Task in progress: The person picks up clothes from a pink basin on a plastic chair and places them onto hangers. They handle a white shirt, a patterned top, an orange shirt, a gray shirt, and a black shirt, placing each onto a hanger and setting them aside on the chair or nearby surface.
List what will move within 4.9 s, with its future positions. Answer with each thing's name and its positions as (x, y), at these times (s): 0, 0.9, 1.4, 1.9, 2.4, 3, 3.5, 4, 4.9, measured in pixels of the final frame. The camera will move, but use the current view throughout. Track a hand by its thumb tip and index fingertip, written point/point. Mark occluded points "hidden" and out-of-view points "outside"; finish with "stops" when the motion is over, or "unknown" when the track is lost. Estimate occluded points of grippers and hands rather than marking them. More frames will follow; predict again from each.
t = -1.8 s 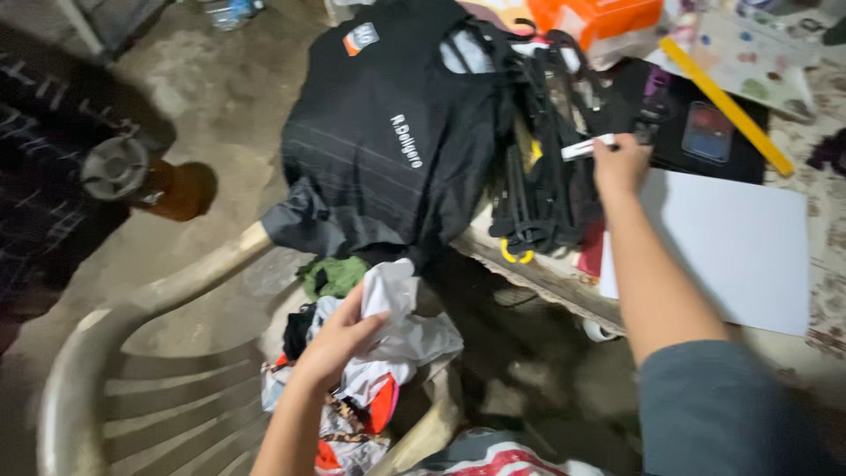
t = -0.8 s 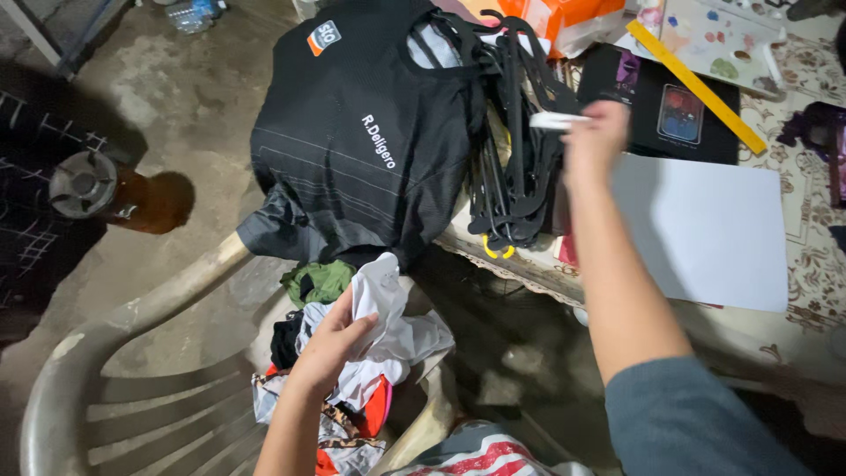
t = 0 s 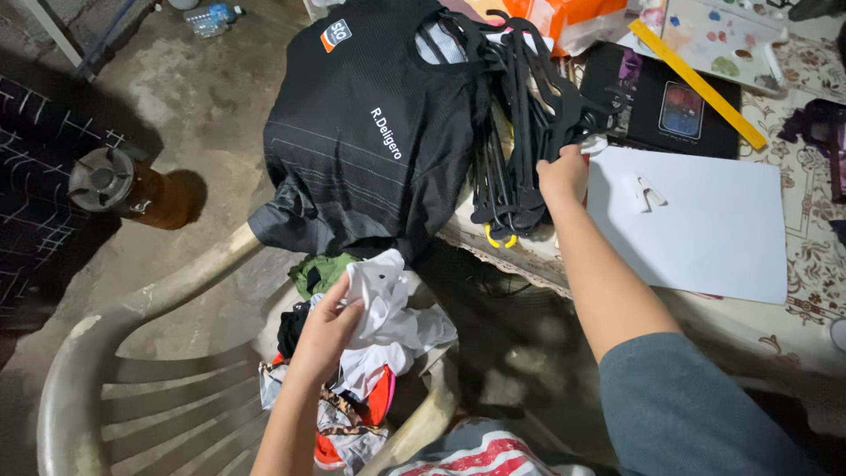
white tank top: (387, 317) (330, 328) (266, 354) (260, 391) (287, 352) (288, 336) (274, 364) (245, 348) (255, 281)
black plastic hanger: (562, 112) (598, 99) (287, 278) (211, 301) (35, 411) outside (39, 364) outside outside
left hand: (362, 302)/(360, 270) (197, 341)/(203, 305) (16, 345)/(15, 286) (25, 469)/(40, 446) outside outside outside outside (21, 365)/outside
right hand: (543, 162)/(562, 153) (576, 158)/(577, 145) (406, 293)/(395, 275) (367, 257)/(366, 238) (255, 305)/(252, 297) (253, 301)/(233, 263) (188, 264)/(201, 262) (101, 277)/(83, 259) (142, 145)/(141, 128)

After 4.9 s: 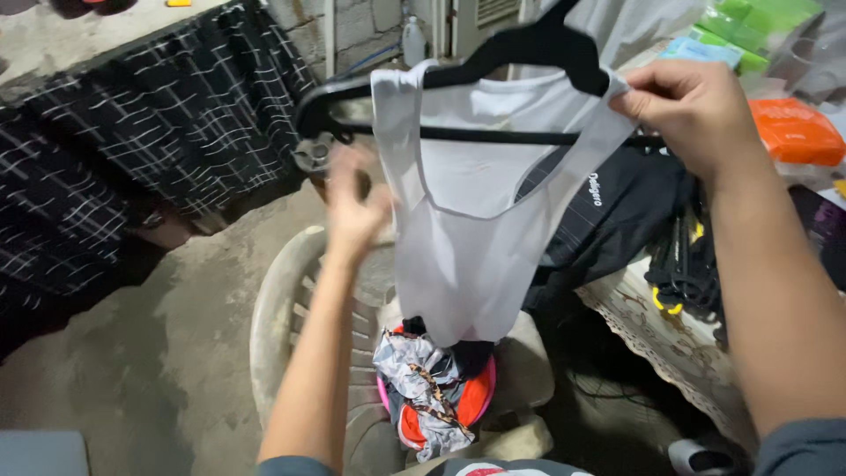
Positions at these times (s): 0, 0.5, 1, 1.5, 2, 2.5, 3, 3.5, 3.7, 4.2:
white tank top: (469, 231) (483, 226) (510, 172) (557, 175) stops
black plastic hanger: (522, 56) (675, 45) (698, 133) (685, 133) stops
leopard-print top: (423, 390) (423, 390) (423, 390) (427, 358) (421, 372) (397, 350) (423, 353) (457, 357) (516, 345) (575, 284)
left hand: (395, 193)/(371, 154) (361, 235)/(347, 231) (467, 164)/(451, 133) (399, 335)/(382, 321) (415, 440)/(409, 435) (404, 381)/(413, 380) (397, 352)/(415, 355) (418, 323)/(418, 316) (459, 364)/(463, 346) (554, 299)/(545, 304)
right hand: (620, 96)/(614, 90) (739, 119)/(737, 123) (697, 170)/(698, 179) (597, 216)/(601, 206) (449, 428)/(458, 413) (425, 408)/(411, 393) (453, 399)/(448, 392) (504, 401)/(491, 383) (567, 358)/(564, 361) (743, 281)/(773, 283)

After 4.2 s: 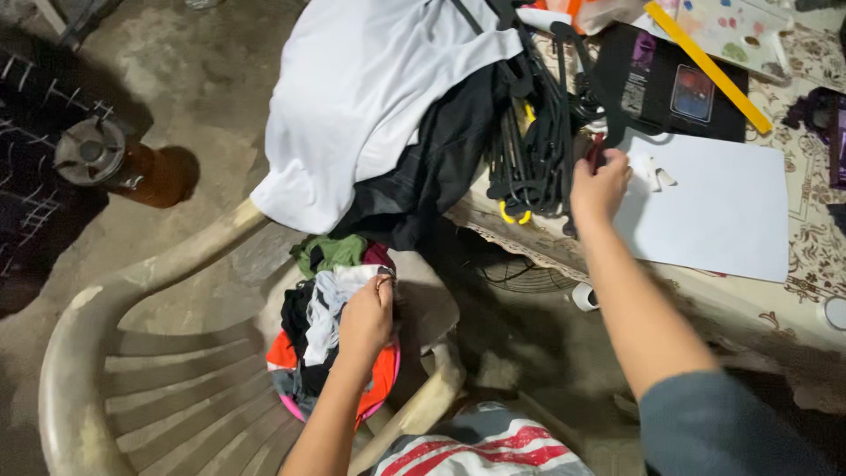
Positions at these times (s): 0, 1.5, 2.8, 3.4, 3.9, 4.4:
leopard-print top: (368, 284) (279, 364) (261, 377) (227, 357) (212, 391) (179, 384)
black plastic hanger: (595, 116) (298, 194) (203, 235) (215, 205) (335, 252) (260, 315)
left hand: (385, 281)/(385, 282) (146, 419)/(144, 408) (203, 369)/(206, 361) (143, 365)/(153, 355) (168, 307)/(171, 316) (206, 354)/(207, 338)
right hand: (580, 163)/(608, 155) (362, 266)/(347, 248) (296, 287)/(292, 272) (297, 278)/(295, 264) (406, 271)/(391, 266) (326, 310)/(325, 301)

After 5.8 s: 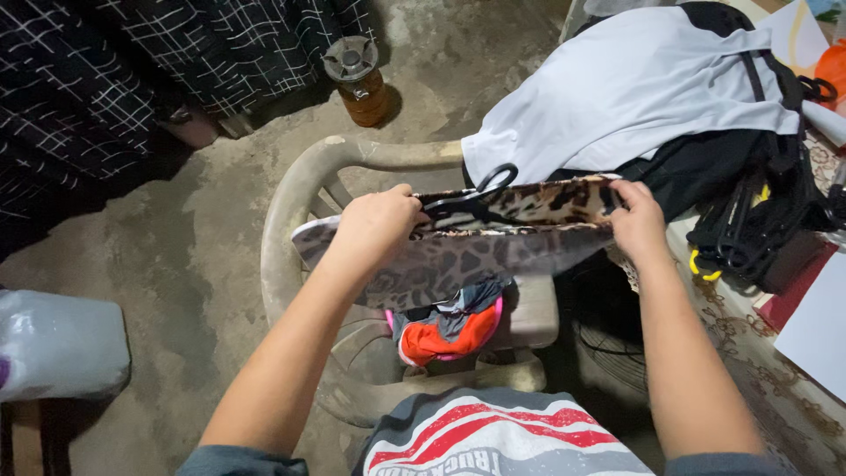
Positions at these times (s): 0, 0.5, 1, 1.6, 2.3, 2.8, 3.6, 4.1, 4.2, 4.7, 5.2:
leopard-print top: (482, 245) (471, 205) (474, 230) (488, 197) (695, 130) (662, 161) stops
black plastic hanger: (463, 205) (466, 171) (466, 179) (474, 138) hidden hidden hidden hidden hidden hidden hidden
light gray and slate garment: (486, 265) (486, 265) (486, 265) (486, 265) (486, 265) (479, 263) (458, 313) (540, 287) (545, 292) (555, 227) (459, 191)
small white garment: hidden hidden hidden hidden (449, 264) (449, 264) (449, 264) (449, 264) (449, 264) (480, 268) (493, 264)
left hand: (424, 217)/(406, 218) (440, 188)/(422, 187) (453, 199)/(455, 184) (443, 191)/(442, 155) (421, 314)/(412, 296) (432, 355)/(422, 341) (423, 361)/(418, 325) (498, 314)/(495, 282) (520, 306)/(511, 275) (463, 299)/(458, 284) (475, 262)/(475, 261)
right hand: (619, 209)/(613, 184) (566, 201)/(568, 168) (546, 196)/(541, 184) (592, 202)/(593, 187) (781, 109)/(803, 107) (485, 271)/(485, 242) (475, 359)/(457, 351) (593, 303)/(568, 299) (596, 301)/(570, 297) (586, 220)/(578, 221) (501, 264)/(494, 253)

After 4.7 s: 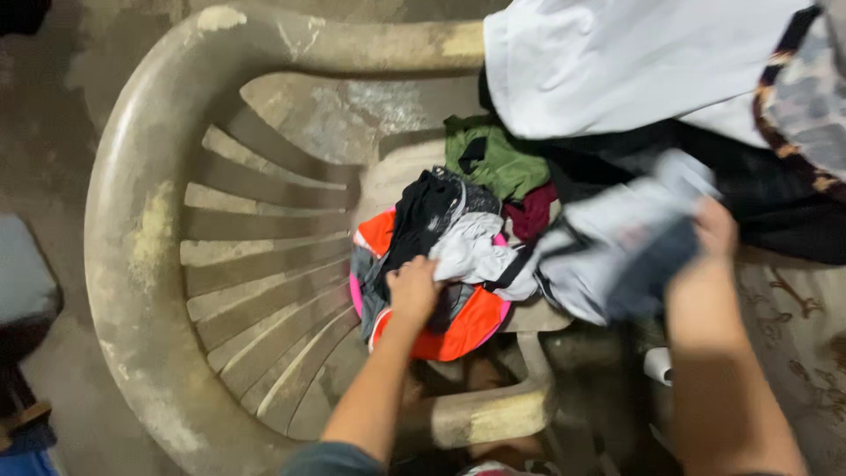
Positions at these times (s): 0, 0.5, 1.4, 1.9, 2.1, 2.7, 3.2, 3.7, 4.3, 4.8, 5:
light gray and slate garment: (628, 245) (456, 151) (456, 151) (456, 151) (456, 151) (456, 151) (456, 151) hidden hidden hidden hidden
small white garment: (473, 251) (494, 247) (541, 166) stops
black garment: (420, 218) (420, 218) (467, 217) (528, 188) (508, 154) (500, 192) stops
orange and gray polo shirt: (443, 317) (443, 317) (443, 317) (443, 317) (443, 317) (396, 298) outside outside outside hidden hidden
small black sock: hidden hidden hidden (413, 278) (414, 283) (360, 308) (381, 284) (368, 367) hidden hidden hidden
left hand: (442, 284)/(438, 261) (467, 243)/(467, 236) (416, 275)/(412, 264) (417, 289)/(402, 261) (397, 297)/(397, 274) (363, 324)/(350, 312) (383, 308)/(358, 286) (485, 450)/(501, 388) (349, 351)/(424, 338) (408, 349)/(406, 301) outside/(469, 376)
right hand: (661, 200)/(646, 196) (506, 244)/(499, 223) (544, 175)/(547, 157) (580, 189)/(628, 162) (557, 171)/(572, 129) (442, 300)/(442, 284) (531, 345)/(493, 328) (665, 361)/(619, 331) (595, 303)/(594, 271) (479, 383)/(470, 361) (524, 330)/(513, 337)

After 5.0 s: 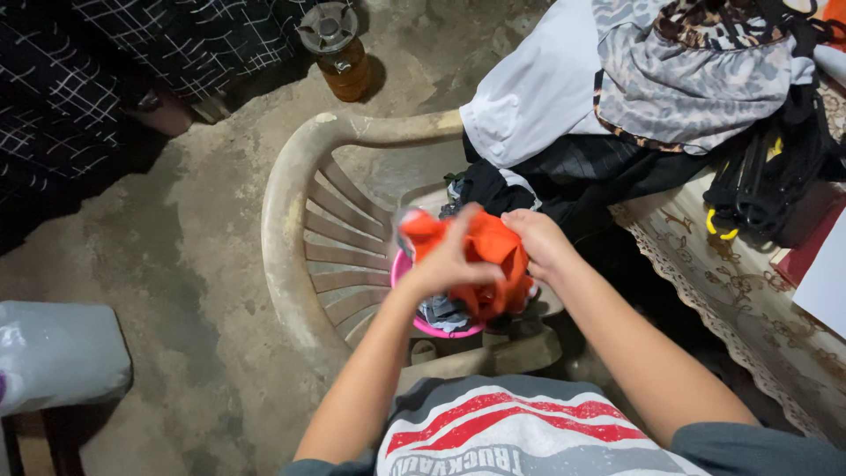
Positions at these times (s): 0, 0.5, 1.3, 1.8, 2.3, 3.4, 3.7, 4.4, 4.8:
orange and gray polo shirt: (478, 258) (483, 262) (579, 250) (598, 256) (534, 249) (478, 234) (432, 254) (417, 247) (429, 233)
thin black plastic hanger: hidden hidden hidden hidden (823, 167) (532, 180) (543, 173) (444, 180) (440, 166)
left hand: (493, 265)/(478, 207) (474, 214)/(475, 213) (469, 226)/(470, 220) (512, 260)/(525, 257) (464, 230)/(461, 235) (458, 196)/(457, 195) (472, 203)/(466, 195) (402, 200)/(389, 199) (391, 184)/(373, 186)
right hand: (505, 215)/(501, 221) (493, 262)/(503, 228) (604, 220)/(596, 216) (670, 206)/(666, 204) (800, 191)/(820, 196) (578, 202)/(592, 190) (474, 245)/(489, 224) (520, 183)/(517, 173) (567, 140)/(571, 136)

